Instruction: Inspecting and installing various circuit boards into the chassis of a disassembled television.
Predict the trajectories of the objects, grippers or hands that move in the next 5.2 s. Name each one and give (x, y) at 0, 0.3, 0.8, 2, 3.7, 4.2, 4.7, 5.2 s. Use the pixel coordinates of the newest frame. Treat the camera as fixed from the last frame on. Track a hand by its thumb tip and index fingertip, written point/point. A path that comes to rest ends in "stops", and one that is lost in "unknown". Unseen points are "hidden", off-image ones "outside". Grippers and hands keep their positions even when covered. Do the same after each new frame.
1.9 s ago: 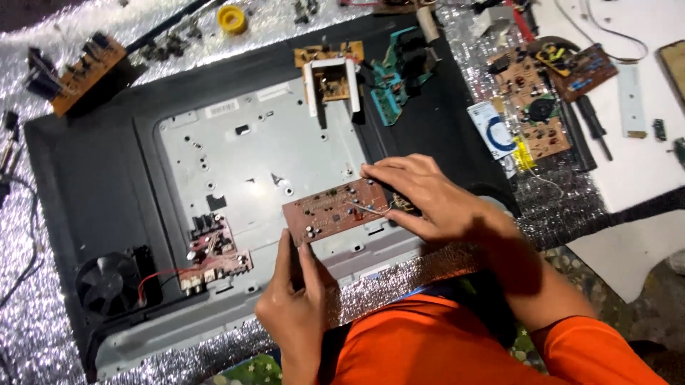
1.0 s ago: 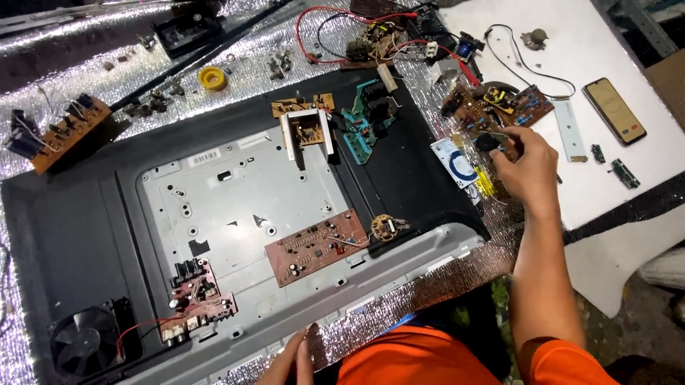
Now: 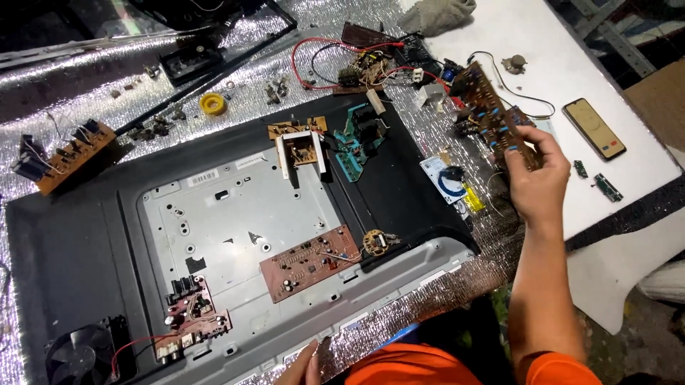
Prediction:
long brown circuit board: (495, 115) (505, 110) (515, 91) (242, 366) (238, 383) outside outside (238, 376)
circuit board with silver heatsinks: (300, 147) (300, 147) (300, 147) (300, 147) (279, 149) (276, 152) (243, 170) (243, 170)
teal circuit board: (359, 140) (359, 140) (359, 140) (359, 140) (357, 139) (355, 139) (351, 141) (326, 149)
left hand: (314, 369)/(316, 348) (310, 365)/(309, 347) (326, 308)/(299, 270) (233, 377)/(230, 356) outside unknown
right hand: (511, 154)/(516, 129) (519, 151)/(528, 126) (533, 147)/(543, 115) (327, 269)/(316, 213) (375, 165)/(354, 95) (367, 156)/(352, 106) (369, 160)/(349, 100) outside/(253, 334)

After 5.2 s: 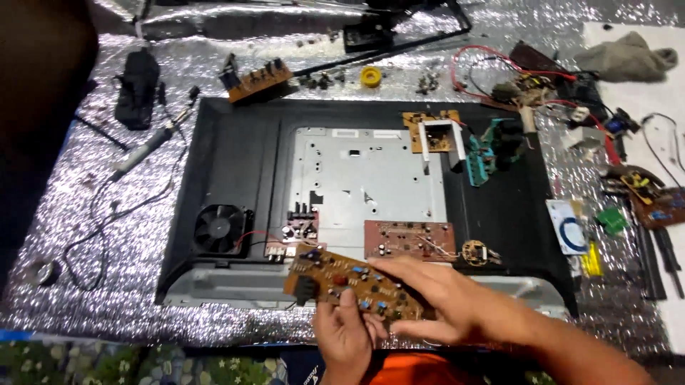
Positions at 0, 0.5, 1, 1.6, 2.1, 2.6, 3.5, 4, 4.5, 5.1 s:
long brown circuit board: (353, 287) (399, 176) (452, 133) (397, 168) (350, 120) (322, 134) (319, 123) (314, 135) (312, 140) (313, 142)
left hand: (350, 296)/(357, 293) (375, 308)/(381, 291) (357, 301)/(359, 283) (414, 289)/(417, 307) (370, 276)/(376, 295) (331, 202)/(305, 179) (353, 220)/(368, 229) (376, 259)/(386, 264) (368, 278)/(380, 277) (367, 292)/(377, 292)
right hand: (395, 328)/(375, 262) (435, 211)/(428, 154) (487, 182)/(489, 117) (439, 205)/(431, 146) (390, 147)/(373, 98) (361, 157)/(341, 109) (358, 143)/(343, 101) (355, 152)/(337, 118) (350, 154)/(332, 124) (351, 157)/(335, 127)

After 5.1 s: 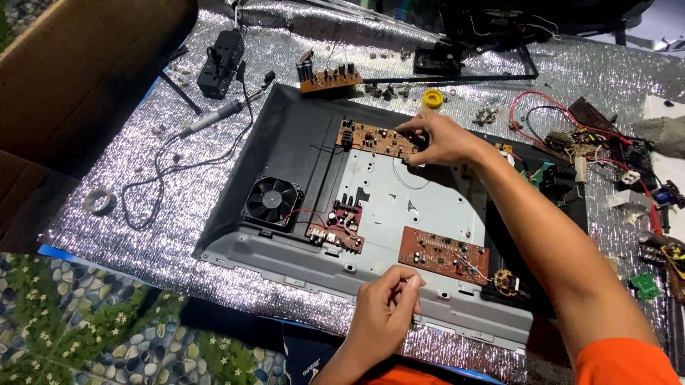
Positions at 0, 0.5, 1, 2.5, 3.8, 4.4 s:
left hand: (417, 285)/(426, 288) (416, 312)/(415, 319) stops
right hand: (410, 162)/(399, 132) (410, 163)/(401, 133) (413, 166)/(403, 133) (405, 189)/(417, 176) (440, 172)/(438, 164) (444, 206)/(430, 193)

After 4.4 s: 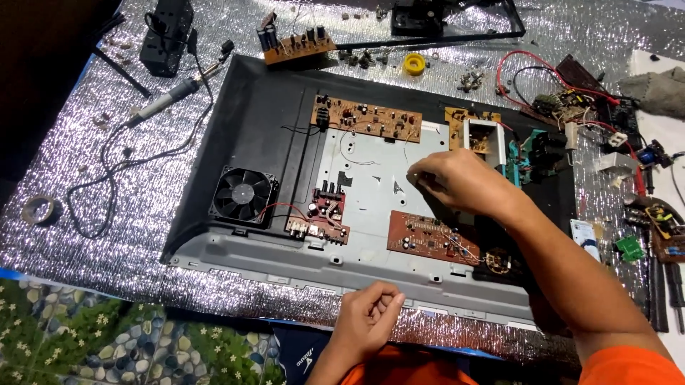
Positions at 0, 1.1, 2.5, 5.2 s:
small yellow transformer board: (661, 215) (661, 215) (661, 215) outside
left hand: (401, 300)/(401, 305) (403, 302)/(404, 306) (403, 301)/(405, 304) (356, 305)/(361, 316)
right hand: (428, 185)/(414, 173) (444, 172)/(441, 166) (454, 193)/(441, 157) outside

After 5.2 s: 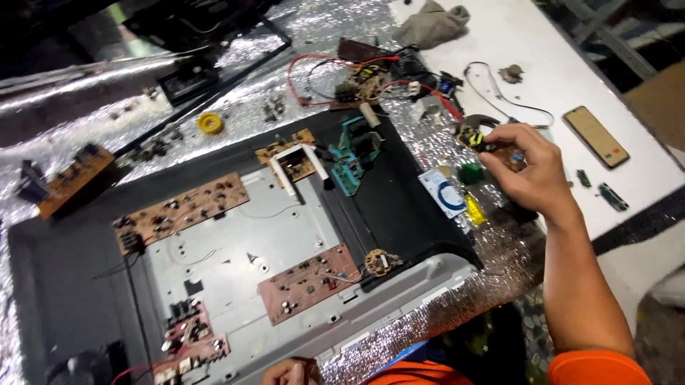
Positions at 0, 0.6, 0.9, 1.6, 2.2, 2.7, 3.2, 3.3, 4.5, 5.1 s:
small yellow transformer board: (471, 137) (390, 179) (392, 185) (343, 185) (267, 174) (253, 169) (261, 181) (263, 178) (272, 174) (272, 174)
circuit board with silver heatsinks: (291, 161) (291, 161) (291, 161) (291, 161) (291, 161) (291, 161) (291, 161) (290, 161) (277, 158) (283, 158)
left hand: (299, 365)/(311, 370) (304, 361)/(304, 356) (305, 362)/(306, 359) (306, 358)/(307, 353) (300, 362)/(303, 360) (298, 366)/(301, 365) stops
right hand: (486, 160)/(487, 140) (401, 194)/(404, 180) (397, 199)/(405, 191) (360, 202)/(357, 190) (276, 191)/(278, 180) (250, 183)/(259, 175) (253, 181)/(250, 164) (258, 179)/(246, 166) (262, 148)/(254, 141) (253, 149)/(252, 147)

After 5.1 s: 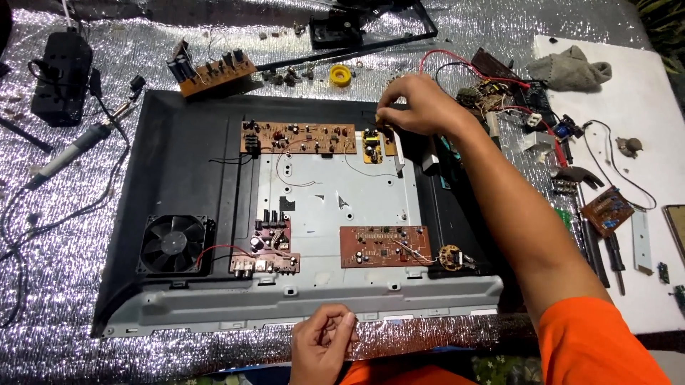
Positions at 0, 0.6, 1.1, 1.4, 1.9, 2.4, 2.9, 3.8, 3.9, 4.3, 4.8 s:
teal circuit board: (451, 160) (451, 160) (451, 160) (451, 160) (451, 160) (451, 160) (451, 160) (473, 153) (473, 153) (474, 152) (460, 161)
right hand: (384, 116)/(383, 113) (397, 119)/(387, 118) (399, 119)/(391, 119) (395, 125)/(383, 126) (385, 130)/(381, 126) (387, 128)/(385, 125) (428, 91)/(420, 82) (480, 162)/(478, 140) (481, 159)/(482, 132) (497, 156)/(498, 127) (428, 171)/(420, 144)

